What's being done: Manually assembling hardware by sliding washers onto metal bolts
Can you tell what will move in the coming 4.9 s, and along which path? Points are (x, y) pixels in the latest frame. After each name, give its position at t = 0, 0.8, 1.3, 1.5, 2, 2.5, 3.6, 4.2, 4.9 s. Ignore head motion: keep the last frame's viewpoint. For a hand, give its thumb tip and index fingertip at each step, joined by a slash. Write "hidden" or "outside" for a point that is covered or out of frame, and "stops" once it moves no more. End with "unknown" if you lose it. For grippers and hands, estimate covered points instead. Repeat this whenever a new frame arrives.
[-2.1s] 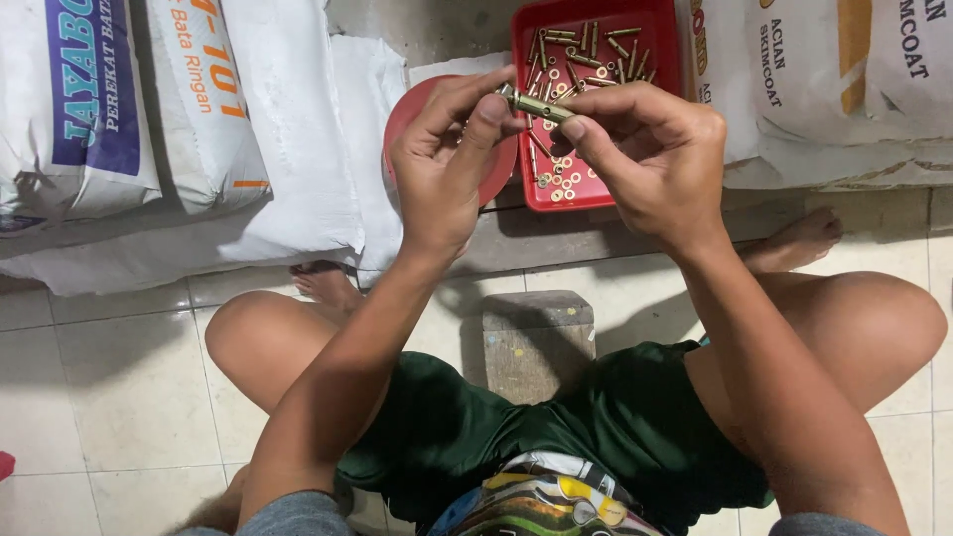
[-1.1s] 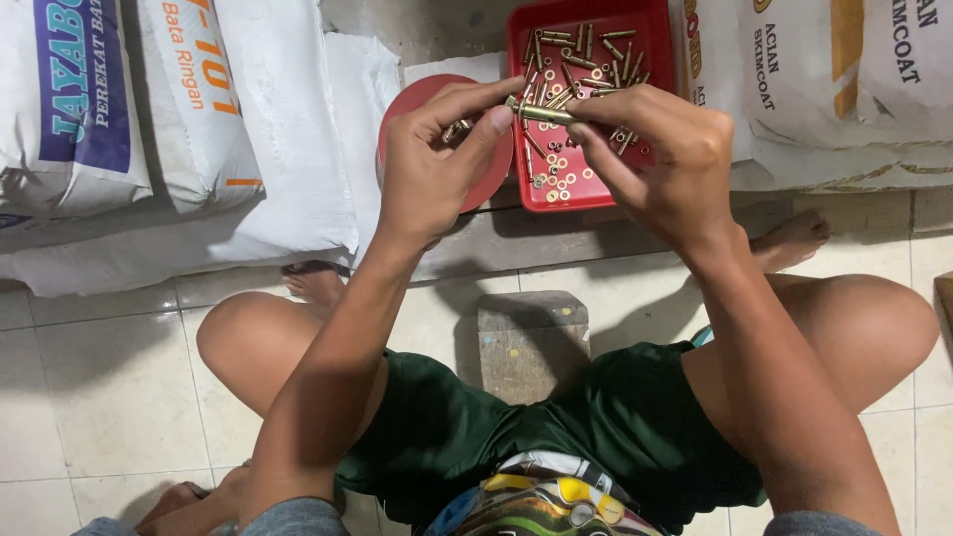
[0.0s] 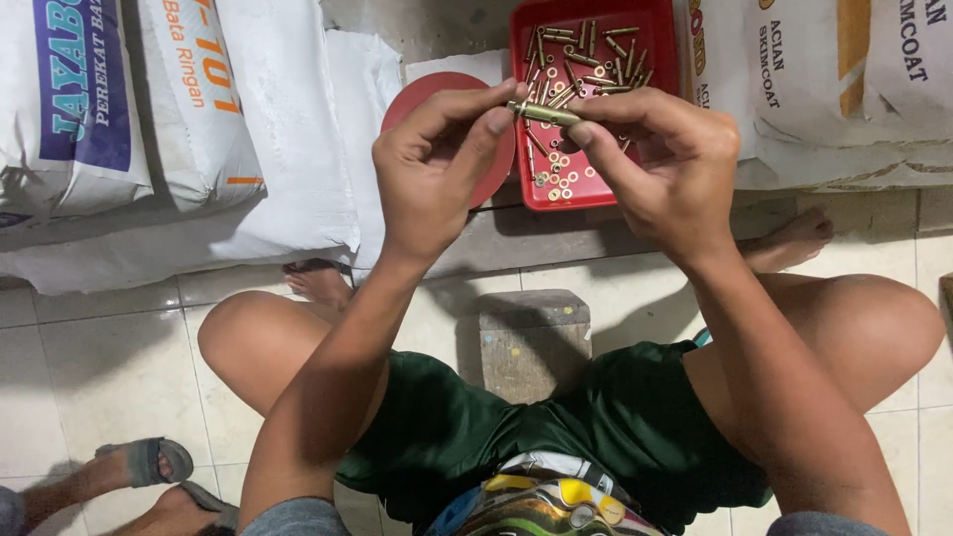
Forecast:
brass sleeve anchor bolt with nut: (548, 115) (544, 120) (556, 118) (551, 121) (541, 139) (548, 134) (556, 119) (552, 120) (542, 119)
left hand: (507, 123)/(508, 88) (503, 123)/(512, 97) (536, 149)/(518, 79) (508, 132)/(515, 127) (501, 125)/(507, 158) (526, 162)/(513, 115) (511, 130)/(518, 100) (510, 133)/(513, 108) (473, 108)/(498, 118)
right hand: (576, 134)/(574, 107) (575, 139)/(578, 113) (600, 131)/(596, 109) (587, 136)/(586, 112) (576, 150)/(576, 126) (591, 142)/(584, 129) (601, 127)/(593, 115) (593, 130)/(585, 119) (584, 127)/(581, 116)

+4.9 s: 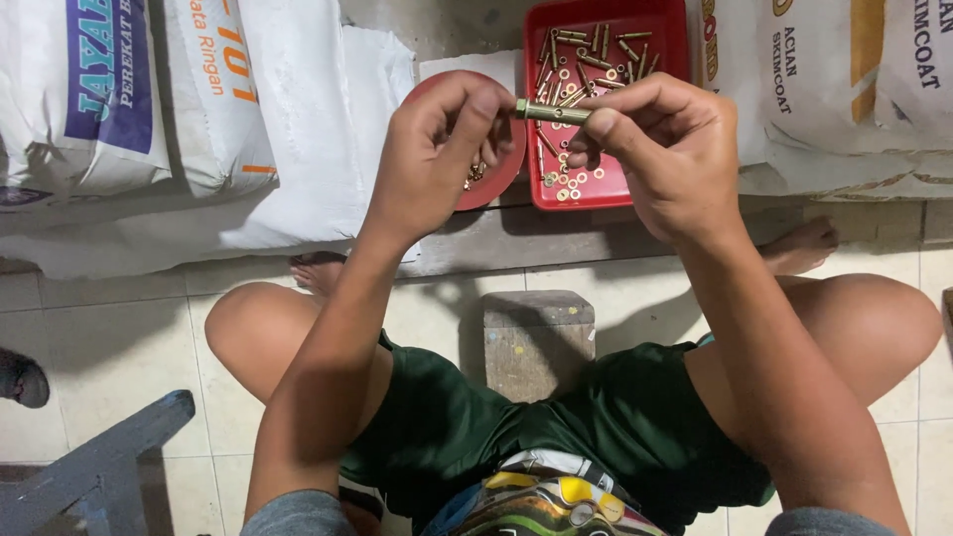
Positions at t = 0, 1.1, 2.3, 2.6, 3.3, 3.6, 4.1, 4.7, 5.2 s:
brass sleeve anchor bolt with nut: (557, 113) (553, 108) (553, 116) (556, 115) (563, 106) (560, 114) (561, 106) (541, 109) (469, 108)
left hand: (491, 99)/(513, 111) (521, 136)/(523, 105) (508, 128)/(514, 119) (519, 144)/(522, 101) (506, 123)/(524, 123) (519, 134)/(521, 127) (519, 126)/(516, 99) (504, 134)/(497, 117) (449, 125)/(447, 104)
right hand: (598, 124)/(595, 113) (594, 119)/(582, 84) (588, 129)/(584, 105) (602, 118)/(598, 111) (609, 107)/(598, 91) (601, 114)/(589, 97) (603, 109)/(591, 92) (578, 111)/(569, 94) (495, 109)/(486, 92)

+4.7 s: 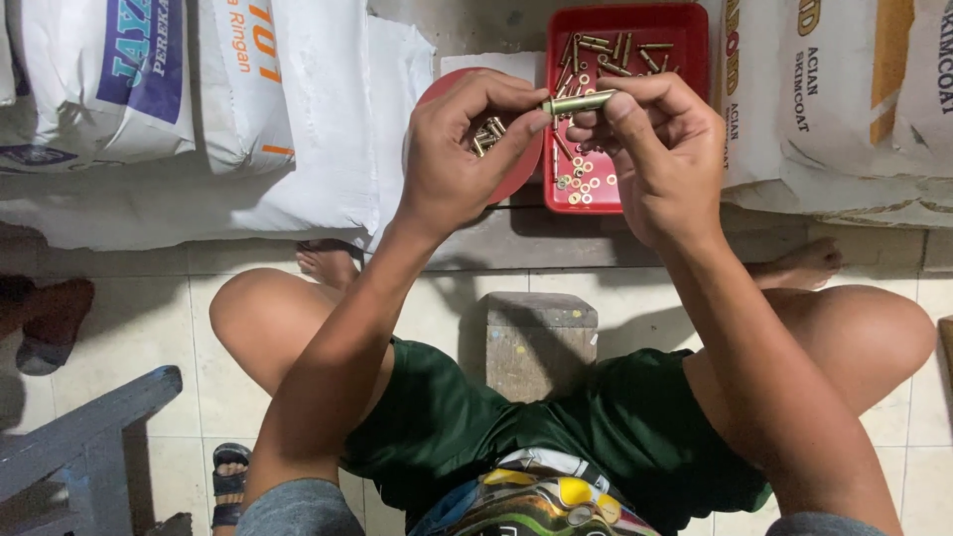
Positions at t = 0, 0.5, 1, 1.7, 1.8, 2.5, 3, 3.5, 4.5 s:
brass sleeve anchor bolt with nut: (581, 103) (503, 101) hidden hidden hidden hidden hidden hidden hidden
brass sleeve anchor bolt: hidden hidden hidden hidden hidden hidden (613, 129) (627, 103) (547, 111)
left hand: (544, 124)/(538, 107) (483, 117)/(484, 95) (469, 153)/(458, 119) (540, 152)/(551, 114) (544, 150)/(549, 123) (566, 169)/(571, 154) (539, 170)/(540, 166) (620, 97)/(619, 65) (527, 112)/(527, 99)
right hand: (616, 107)/(608, 90) (528, 105)/(519, 88) (628, 119)/(643, 93) (591, 176)/(578, 127) (591, 166)/(580, 121) (604, 155)/(603, 151) (623, 140)/(618, 134) (641, 108)/(631, 114) (588, 134)/(583, 126)

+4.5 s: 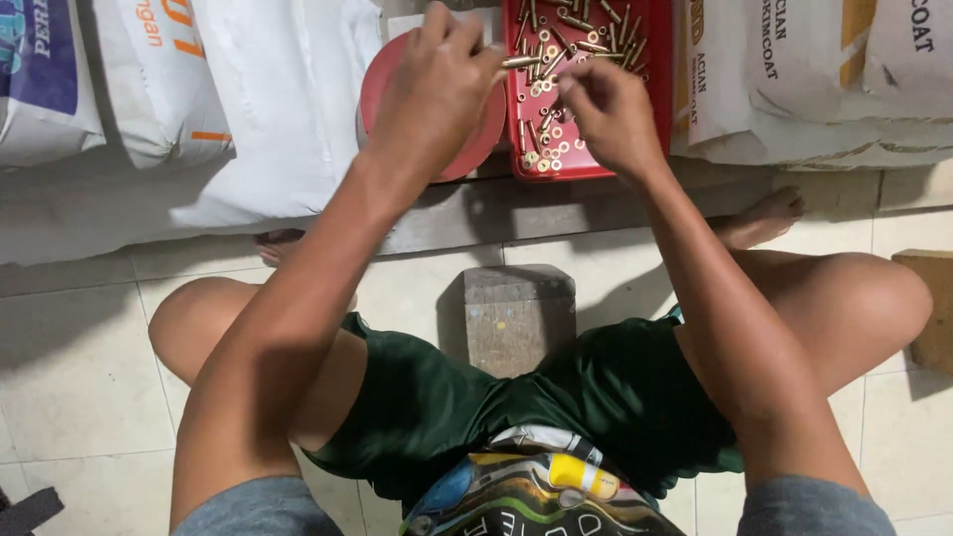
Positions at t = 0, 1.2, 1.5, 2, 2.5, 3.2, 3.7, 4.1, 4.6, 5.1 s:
brass sleeve anchor bolt: (517, 63) (529, 96) (523, 85) (537, 53) (538, 60) (544, 48) (565, 84) (563, 81) (552, 62) (506, 76)
small brass washer: hidden hidden hidden hidden hidden hidden (589, 65) (587, 68) (563, 52) (522, 72)
left hand: (494, 65)/(494, 49) (533, 101)/(550, 94) (527, 92)/(547, 84) (544, 81)/(570, 70) (543, 76)/(569, 71) (551, 78)/(571, 83) (548, 100)/(561, 73) (548, 99)/(561, 74) (544, 84)/(553, 68) (488, 92)/(499, 68)
right hand: (562, 87)/(556, 79) (587, 77)/(585, 54) (554, 134)/(546, 119) (564, 113)/(558, 86) (570, 100)/(566, 78) (572, 108)/(569, 91) (599, 70)/(605, 46) (600, 67)/(606, 35) (605, 40)/(610, 12) (584, 126)/(566, 96)

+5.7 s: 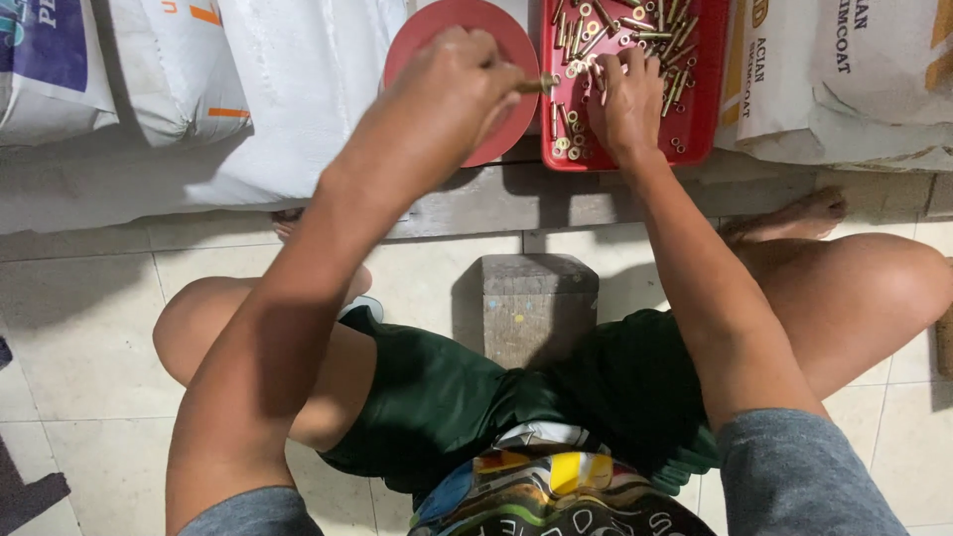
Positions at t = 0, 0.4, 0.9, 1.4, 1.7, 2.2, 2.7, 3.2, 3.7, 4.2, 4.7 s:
brass sleeve anchor bolt: (529, 86) (538, 89) (593, 54) (606, 60) (610, 57) (613, 59) (619, 61) (626, 67) (631, 64) (633, 63) (641, 54)
small brass washer: (545, 83) (553, 86) (612, 47) (626, 53) (630, 48) (634, 57) (642, 55) (652, 64) (653, 62) (658, 61) (663, 48)
small hex nut: hidden hidden (633, 36) (637, 48) (640, 44) (647, 55) (655, 53) (663, 63) (670, 57) (675, 58) (681, 40)
left hand: (505, 92)/(517, 76) (513, 99)/(516, 90) (569, 69)/(585, 45) (579, 78)/(597, 55) (583, 76)/(601, 54) (574, 71)/(598, 44) (586, 75)/(607, 54) (595, 78)/(618, 59) (593, 79)/(619, 56) (599, 82)/(622, 59) (610, 74)/(631, 46)
right hand: (602, 91)/(601, 61) (587, 104)/(591, 97) (636, 56)/(644, 6) (641, 71)/(651, 37) (651, 78)/(653, 43) (635, 70)/(664, 49) (640, 73)/(670, 48) (672, 76)/(669, 38) (669, 69)/(693, 44) (670, 81)/(678, 35) (675, 57)/(690, 15)

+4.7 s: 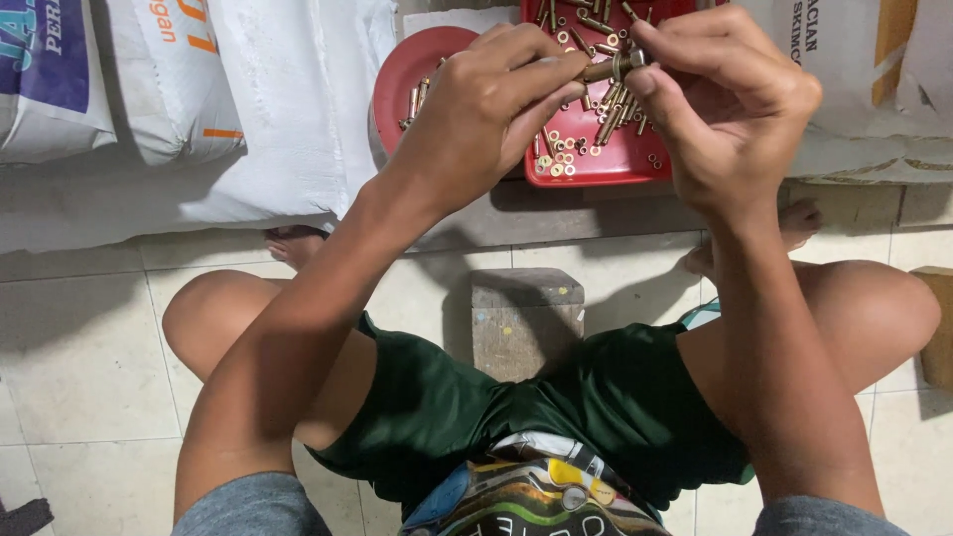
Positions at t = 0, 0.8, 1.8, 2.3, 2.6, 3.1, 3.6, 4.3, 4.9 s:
brass sleeve anchor bolt: (599, 71) (601, 74) (599, 74) (629, 41) (649, 51) (656, 58) (656, 60) (642, 56) (656, 58)
small brass washer: (618, 65) (626, 70) (621, 70) (664, 49) (693, 34) (712, 33) (699, 44) (684, 41) (696, 35)
small hex nut: (636, 58) (644, 67) (631, 67) (674, 44) (704, 28) (728, 22) (718, 35) (697, 33) (719, 19)
left hand: (571, 91)/(588, 65) (571, 91)/(589, 68) (560, 92)/(584, 63) (585, 60)/(604, 16) (596, 85)/(608, 51) (603, 98)/(623, 55) (601, 98)/(618, 66) (587, 89)/(604, 58) (599, 104)/(615, 69)
right hand: (632, 73)/(641, 35) (627, 84)/(649, 21) (620, 85)/(630, 47) (674, 51)/(679, 20) (706, 48)/(709, 18) (750, 47)/outside (719, 49)/(728, 31) (701, 52)/(705, 21) (735, 43)/outside

